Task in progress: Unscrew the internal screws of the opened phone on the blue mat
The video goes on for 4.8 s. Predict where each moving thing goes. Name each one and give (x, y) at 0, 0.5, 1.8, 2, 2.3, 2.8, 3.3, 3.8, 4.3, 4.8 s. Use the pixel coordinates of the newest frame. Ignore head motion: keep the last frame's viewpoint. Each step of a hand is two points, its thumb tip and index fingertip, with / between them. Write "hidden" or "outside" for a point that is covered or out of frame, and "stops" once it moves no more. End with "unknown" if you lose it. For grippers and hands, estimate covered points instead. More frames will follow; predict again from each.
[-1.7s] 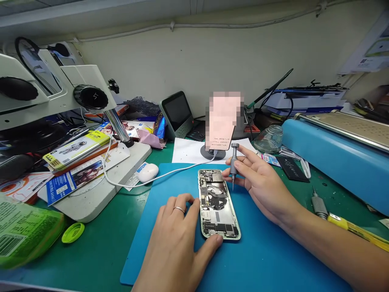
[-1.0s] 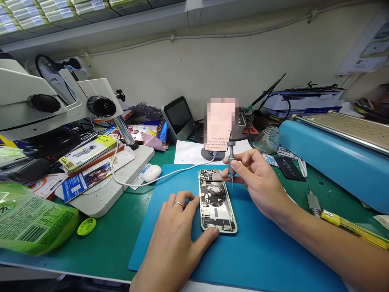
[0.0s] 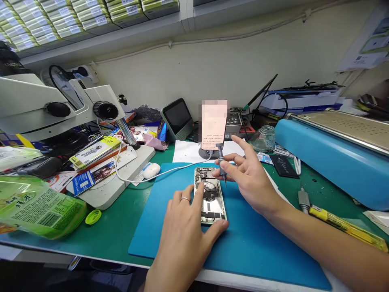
gray precision screwdriver: (222, 163) (226, 162) (217, 167) (217, 165) (217, 164) (218, 161) (221, 160) (220, 160) (224, 155) (224, 158)
left hand: (217, 215)/(203, 183) (216, 224)/(201, 182) (214, 211)/(206, 181) (212, 213)/(203, 181) (215, 226)/(204, 190) (217, 223)/(208, 195) (221, 220)/(200, 187) (217, 232)/(193, 196) (217, 227)/(193, 198) (215, 227)/(192, 197)
right hand: (220, 159)/(229, 136) (220, 156)/(230, 155) (220, 173)/(227, 198) (221, 173)/(226, 196) (222, 175)/(222, 195) (222, 167)/(216, 172) (220, 164)/(212, 150) (221, 164)/(209, 151) (224, 161)/(215, 163) (224, 162)/(212, 154)

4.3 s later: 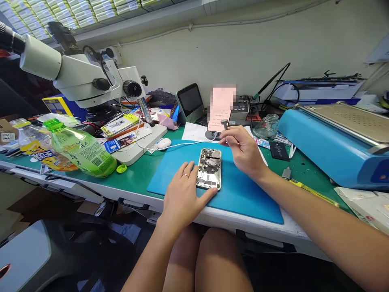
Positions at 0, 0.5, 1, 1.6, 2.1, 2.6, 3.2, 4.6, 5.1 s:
gray precision screwdriver: (226, 131) (226, 133) (223, 135) (239, 138) (234, 142) (236, 141) (238, 139) stops
left hand: (213, 185)/(197, 165) (212, 185)/(197, 165) (194, 179)/(197, 166) stops
right hand: (225, 136)/(218, 138) (225, 137)/(216, 130) (223, 139)/(221, 119) (219, 136)/(239, 146) (216, 139)/(237, 152) (226, 132)/(239, 151) (220, 138)/(239, 148) (224, 133)/(243, 148) (223, 133)/(241, 149)

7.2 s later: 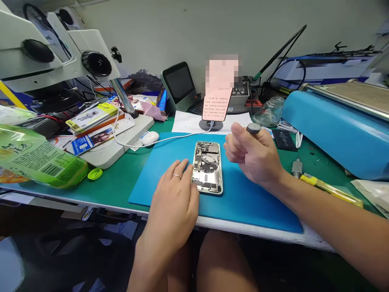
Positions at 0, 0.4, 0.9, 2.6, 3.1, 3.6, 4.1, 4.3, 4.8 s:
gray precision screwdriver: (253, 132) (226, 151) (223, 155) hidden hidden (329, 275) (280, 190) (271, 183) (252, 168)
left hand: (192, 179)/(193, 164) (192, 170)/(197, 167) (190, 171)/(198, 166) unknown
right hand: (228, 122)/(246, 152) (224, 138)/(213, 147) (215, 161)/(214, 147) unknown

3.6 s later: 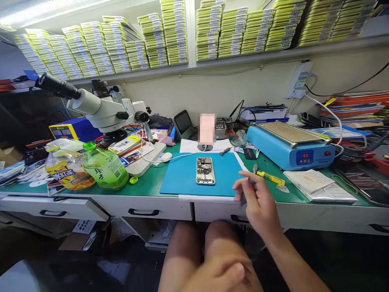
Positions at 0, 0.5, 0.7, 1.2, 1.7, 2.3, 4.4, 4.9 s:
gray precision screwdriver: (246, 191) (241, 177) (237, 174) (228, 168) (223, 157) (221, 154) (213, 158) (212, 159)
left hand: (237, 257)/(237, 249) (192, 179)/(191, 168) (196, 178)/(197, 166) (196, 178)/(197, 166) (197, 177)/(197, 166) (197, 177)/(197, 165) (198, 172)/(196, 164) (197, 172)/(195, 163)
right hand: (243, 182)/(236, 174) (230, 176)/(228, 172) (214, 167)/(214, 166) (216, 154)/(216, 152) (214, 158)/(216, 151) (210, 154)/(214, 145) (205, 163)/(206, 154) (205, 164)/(206, 155)

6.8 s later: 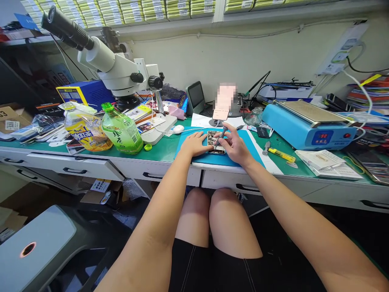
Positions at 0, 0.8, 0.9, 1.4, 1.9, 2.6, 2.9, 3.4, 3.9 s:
right hand: (219, 139)/(219, 122) (217, 138)/(216, 122) (217, 138)/(217, 122) (214, 139)/(215, 127) (214, 138)/(214, 131) stops

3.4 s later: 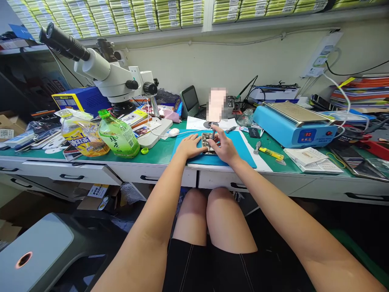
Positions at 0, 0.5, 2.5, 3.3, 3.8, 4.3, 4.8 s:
right hand: (206, 141)/(206, 134) (207, 140)/(207, 135) (208, 140)/(210, 124) (209, 141)/(210, 124) (209, 142)/(208, 126) (210, 142)/(209, 126) (211, 140)/(212, 125)

